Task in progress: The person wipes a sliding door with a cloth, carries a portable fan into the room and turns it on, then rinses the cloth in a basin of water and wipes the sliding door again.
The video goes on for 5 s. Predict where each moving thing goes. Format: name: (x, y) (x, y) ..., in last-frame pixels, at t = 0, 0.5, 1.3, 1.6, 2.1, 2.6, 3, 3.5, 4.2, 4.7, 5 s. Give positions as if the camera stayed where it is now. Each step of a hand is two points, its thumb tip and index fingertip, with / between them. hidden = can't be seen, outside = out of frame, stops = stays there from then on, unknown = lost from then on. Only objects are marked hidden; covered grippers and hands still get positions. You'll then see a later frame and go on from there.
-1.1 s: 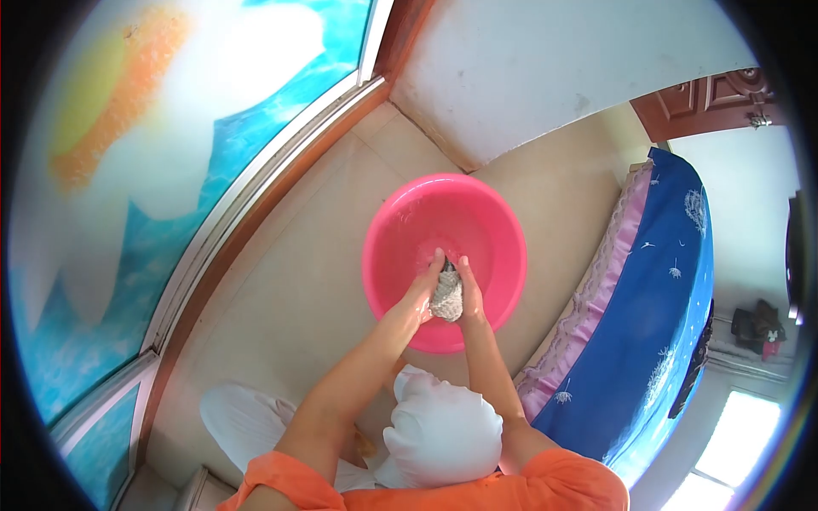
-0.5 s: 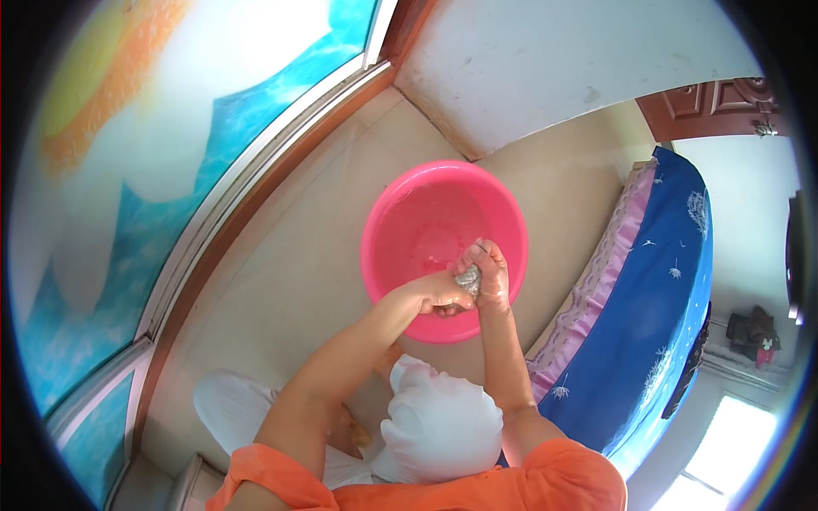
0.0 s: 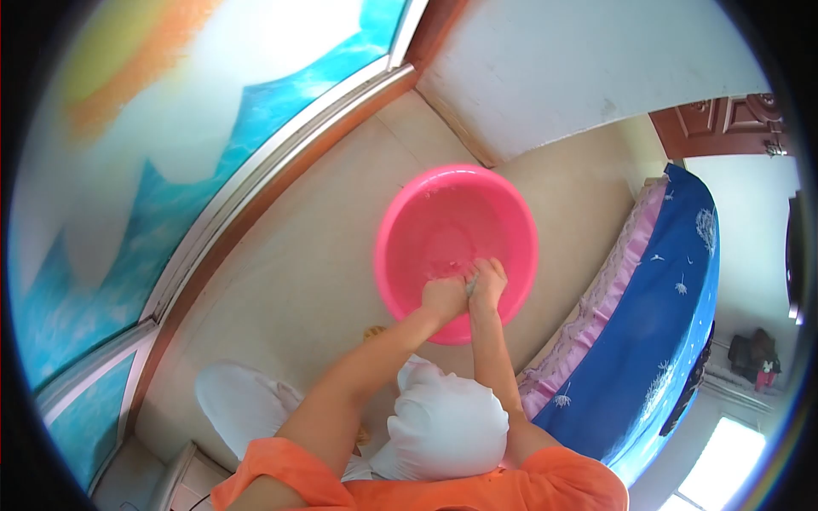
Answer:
gray cloth: (469, 286) (469, 231) (76, 393) hidden hidden hidden hidden hidden hidden hidden hidden
left hand: (471, 294)/(460, 289) (434, 263)/(410, 184) (149, 479)/(117, 457) unknown
right hand: (477, 258)/(485, 267) (520, 179)/(515, 190) (69, 333)/(61, 316) unknown

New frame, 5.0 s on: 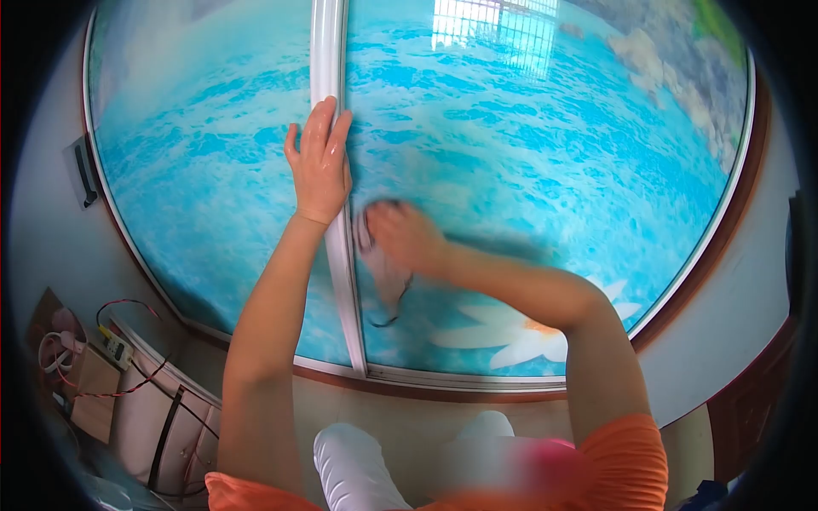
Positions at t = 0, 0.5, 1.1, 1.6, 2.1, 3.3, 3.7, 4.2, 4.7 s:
gray cloth: (385, 259) (369, 221) outside (714, 117) (374, 198) hidden (408, 253) (420, 367) (627, 259)
right hand: (381, 236)/(375, 221) (370, 203)/(363, 185) outside (697, 104)/(703, 108) (381, 217)/(381, 207) unknown

